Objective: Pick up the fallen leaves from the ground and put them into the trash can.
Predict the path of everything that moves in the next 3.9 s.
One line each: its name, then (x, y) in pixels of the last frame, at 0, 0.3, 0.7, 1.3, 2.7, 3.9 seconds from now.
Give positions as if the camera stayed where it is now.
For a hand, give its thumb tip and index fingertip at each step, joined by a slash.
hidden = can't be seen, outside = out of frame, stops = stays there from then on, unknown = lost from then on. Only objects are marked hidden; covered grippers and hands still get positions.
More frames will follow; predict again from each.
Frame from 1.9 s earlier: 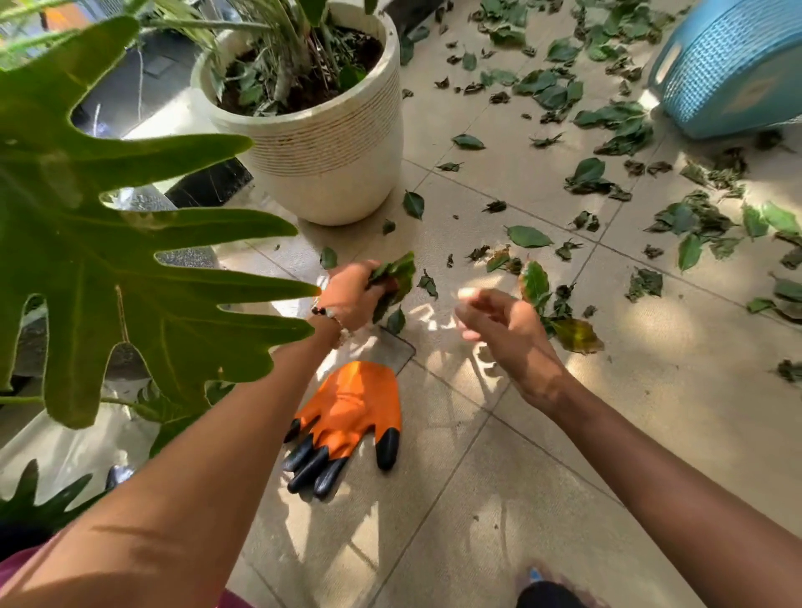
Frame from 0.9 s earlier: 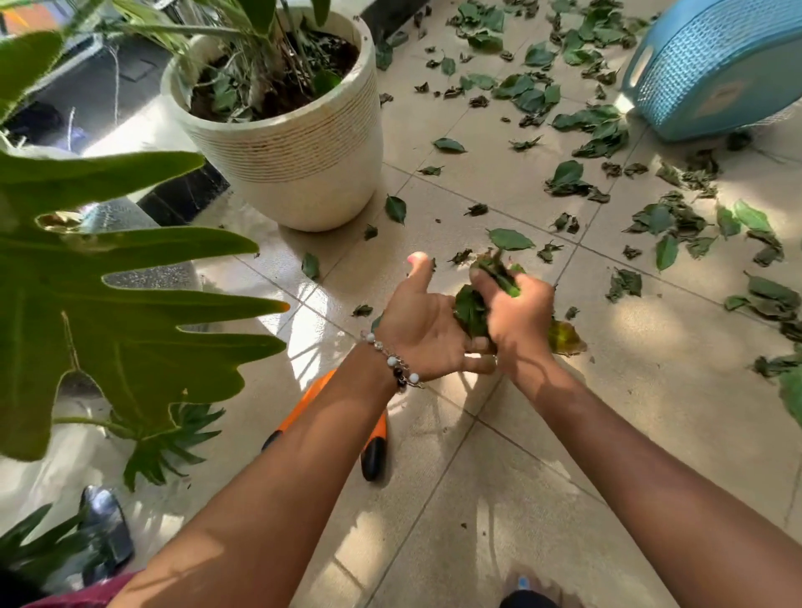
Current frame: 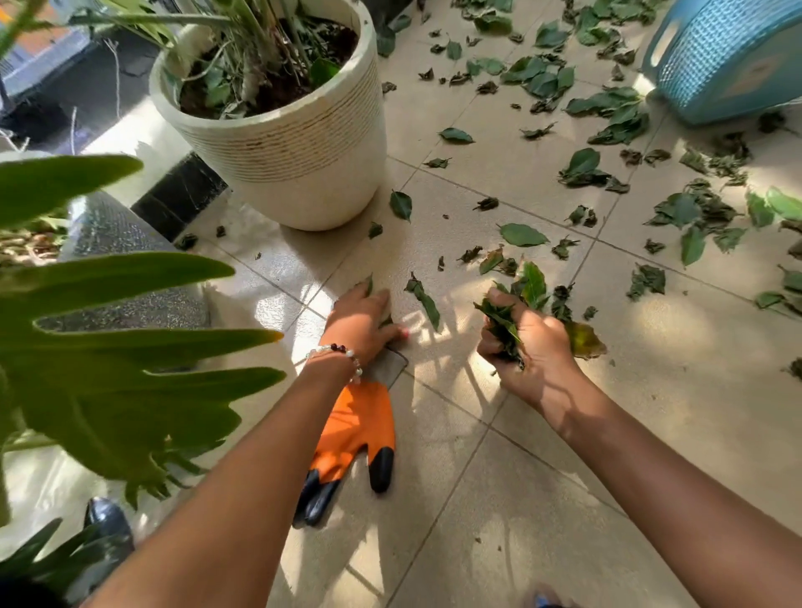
bunch of green leaves: (504, 328) (507, 342) (525, 338) (553, 339) (642, 380) (666, 388)
yellow-brown leaf: (584, 340) (584, 340) hidden hidden hidden (553, 328)
left hand: (401, 325)/(383, 293) (383, 324)/(384, 316) (498, 323)/(502, 311) (536, 385)/(540, 341) (622, 355)/(607, 296) (546, 331)/(553, 320)
right hand: (482, 297)/(495, 305) (486, 311)/(500, 319) (520, 310)/(521, 311) (538, 308)/(541, 315) (625, 326)/(612, 342) (624, 359)/(634, 348)

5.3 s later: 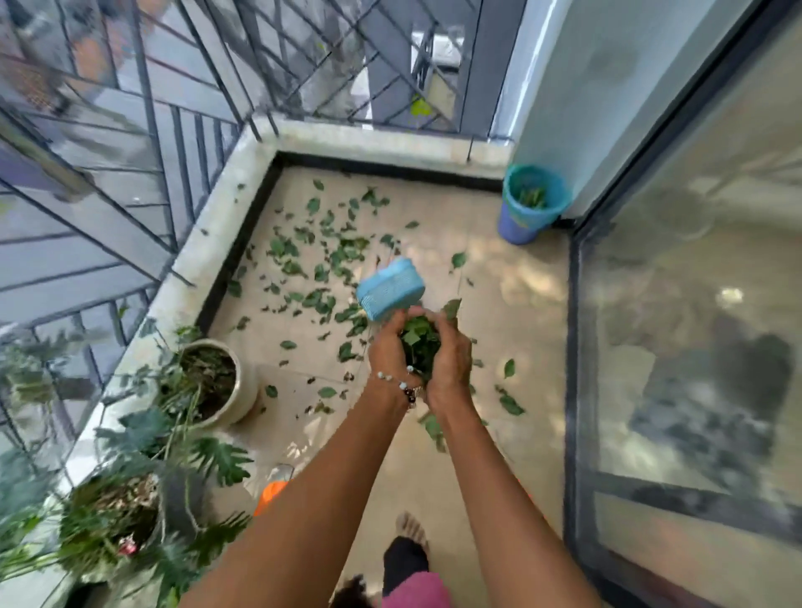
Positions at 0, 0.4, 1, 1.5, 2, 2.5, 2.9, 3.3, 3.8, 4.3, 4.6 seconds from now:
bunch of green leaves: (420, 341) (450, 231) (541, 142) (561, 144) (530, 195) stops
left hand: (414, 316)/(420, 318) (447, 200)/(454, 204) (542, 105)/(550, 103) (576, 95)/(573, 108) (526, 150)/(541, 166) (543, 145)/(535, 159) (535, 106)/(526, 112) (484, 98)/(477, 102) (368, 143)/(362, 148) (342, 245)/(329, 249) (308, 289)/(292, 290)
right hand: (433, 315)/(409, 317) (464, 194)/(465, 175) (567, 100)/(571, 84) (587, 104)/(585, 99) (549, 174)/(550, 178) (566, 149)/(565, 148) (570, 97)/(564, 104) (522, 80)/(517, 95) (409, 119)/(409, 130) (349, 193)/(352, 203) (322, 236)/(325, 242)

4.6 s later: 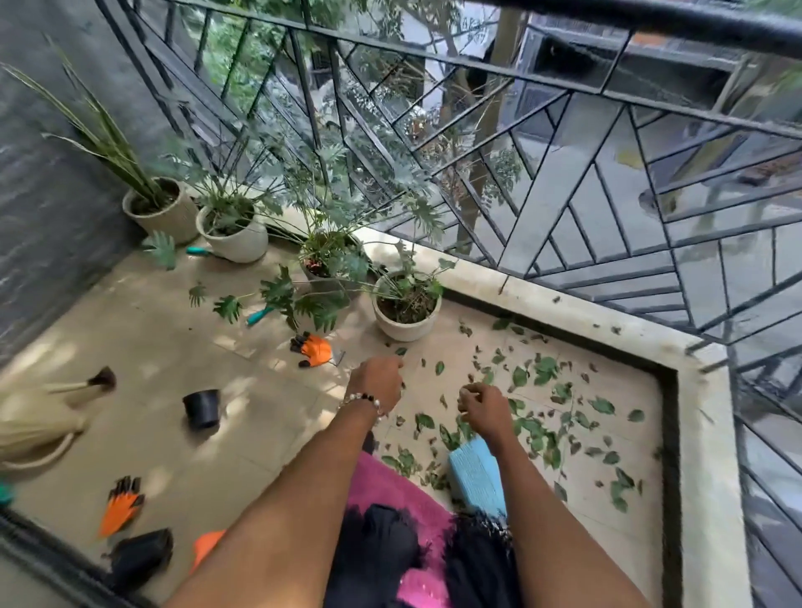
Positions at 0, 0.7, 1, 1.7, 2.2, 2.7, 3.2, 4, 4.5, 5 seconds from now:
dark green leaf: hidden hidden hidden (397, 332) (400, 351) hidden hidden hidden hidden hidden
left hand: (394, 374)/(402, 361) (318, 269)/(327, 273) (321, 280)/(325, 286) (362, 347)/(367, 341) (385, 348)/(396, 343) (394, 354)/(394, 355) (399, 361)/(399, 363) (398, 370)/(393, 376) (394, 358)/(388, 365) (390, 346)/(388, 358)
right hand: (461, 394)/(460, 397) (385, 326)/(385, 330) (380, 337)/(376, 335) (384, 365)/(381, 366) (400, 356)/(407, 347) (402, 366)/(402, 364) (399, 371)/(396, 362) (387, 376)/(392, 375) (393, 398)/(398, 399) (377, 368)/(380, 362)

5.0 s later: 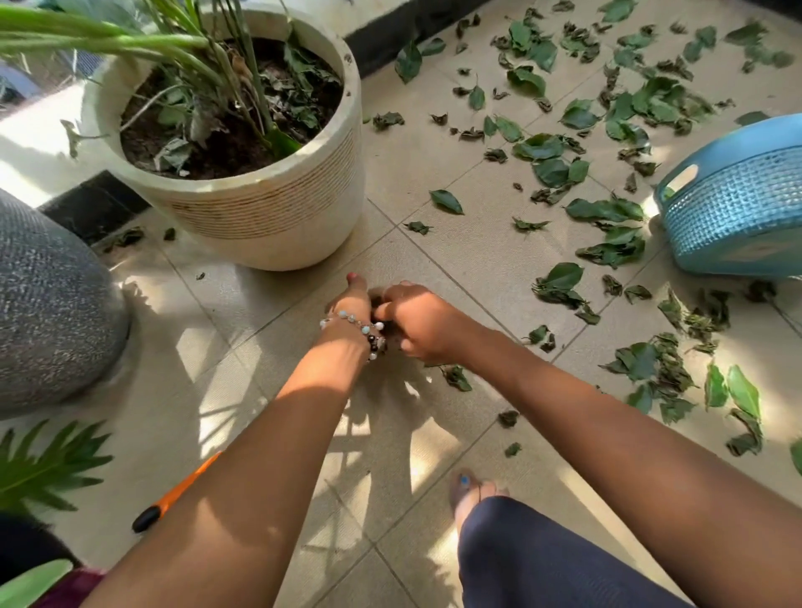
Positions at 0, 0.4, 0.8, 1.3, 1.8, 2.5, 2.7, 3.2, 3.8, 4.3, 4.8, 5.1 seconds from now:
handful of green and dried leaves: (382, 323) (406, 328) (429, 332) (460, 338) (453, 353) (494, 357) (471, 359) (465, 361) (539, 382) (525, 395) (551, 395) (540, 396)
left hand: (342, 272)/(370, 295) (316, 283)/(330, 315) (359, 283)/(365, 314) (449, 298)/(468, 321) (461, 318)/(452, 332) (497, 335)/(509, 338) (477, 322)/(484, 337) (465, 321)/(464, 338) (522, 340)/(534, 350) (511, 336)/(535, 361) (533, 341)/(545, 374) (533, 341)/(541, 368)
right hand: (393, 329)/(374, 316) (399, 374)/(358, 344) (447, 367)/(426, 353) (467, 324)/(459, 309) (519, 459)/(505, 408) (506, 339)/(501, 326) (526, 313)/(514, 304) (518, 379)/(506, 380) (572, 383)/(548, 350) (547, 429)/(546, 410) (564, 385)/(567, 374) (593, 407)/(555, 383)

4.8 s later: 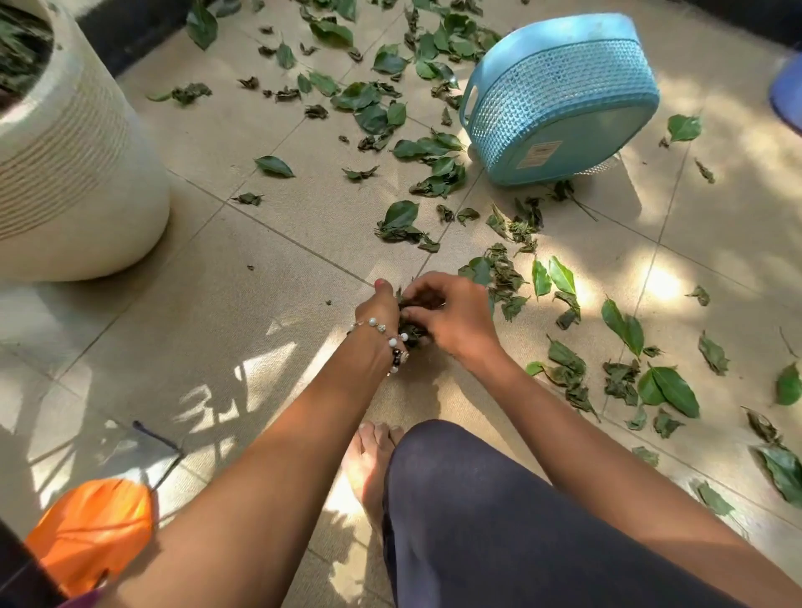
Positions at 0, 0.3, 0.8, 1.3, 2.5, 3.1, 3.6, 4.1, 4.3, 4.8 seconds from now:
handful of green and dried leaves: (410, 326) (399, 329) (399, 321) (354, 310) (303, 272) (235, 269) (238, 278) (372, 278) (415, 302) (480, 326)
pointed dark green leaf: (273, 167) (273, 167) (273, 167) (273, 167) (273, 167) (273, 167) (263, 218) hidden hidden hidden
left hand: (380, 281)/(401, 309) (380, 281)/(393, 304) (401, 278)/(410, 307) (348, 255)/(357, 281) (287, 251)/(307, 262) (199, 230)/(211, 251) (202, 237)/(221, 256) (345, 216)/(371, 249) (406, 234)/(417, 270) (497, 272)/(492, 292)
right hand: (407, 311)/(405, 300) (433, 322)/(395, 310) (454, 310)/(443, 307) (421, 256)/(407, 222) (326, 289)/(302, 285) (278, 199)/(282, 162) (267, 215)/(260, 214) (378, 252)/(367, 245) (433, 279)/(414, 267) (546, 354)/(565, 327)

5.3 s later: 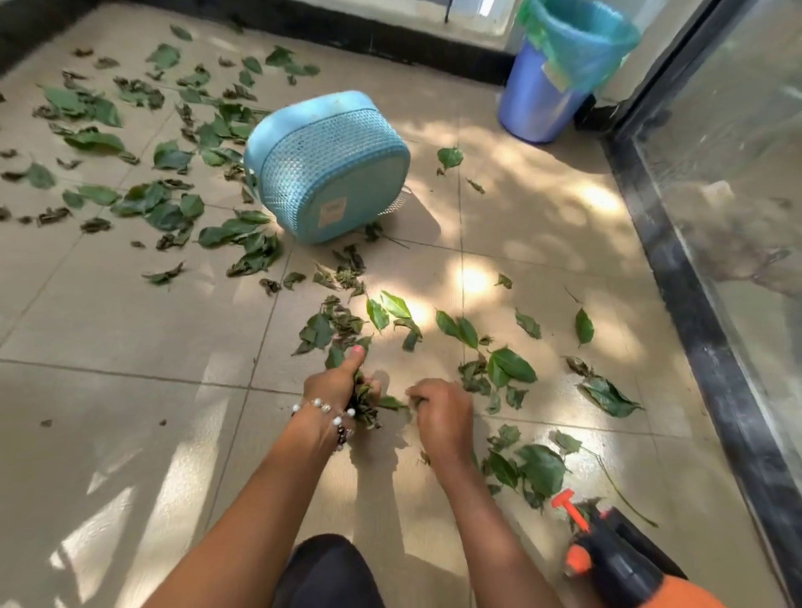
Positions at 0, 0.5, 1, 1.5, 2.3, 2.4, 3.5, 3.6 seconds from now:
handful of green and dried leaves: (365, 401) (374, 400) (334, 408) (309, 409) (245, 386) (242, 389) (248, 413) (249, 416)
clump of green and withered leaves: (332, 328) (332, 328) (332, 328) (332, 328) (315, 328) (318, 331) hidden hidden
left hand: (368, 346)/(365, 373) (372, 331)/(379, 370) (332, 345)/(334, 370) (305, 350)/(319, 373) (239, 335)/(249, 357) (237, 337)/(247, 360) (257, 376)/(253, 395) (258, 380)/(254, 395)
right hand: (421, 403)/(408, 399) (378, 374)/(371, 363) (418, 403)/(421, 384) (361, 372)/(355, 357) (301, 336)/(300, 307) (317, 334)/(306, 328) (281, 463)/(284, 409) (289, 450)/(283, 419)

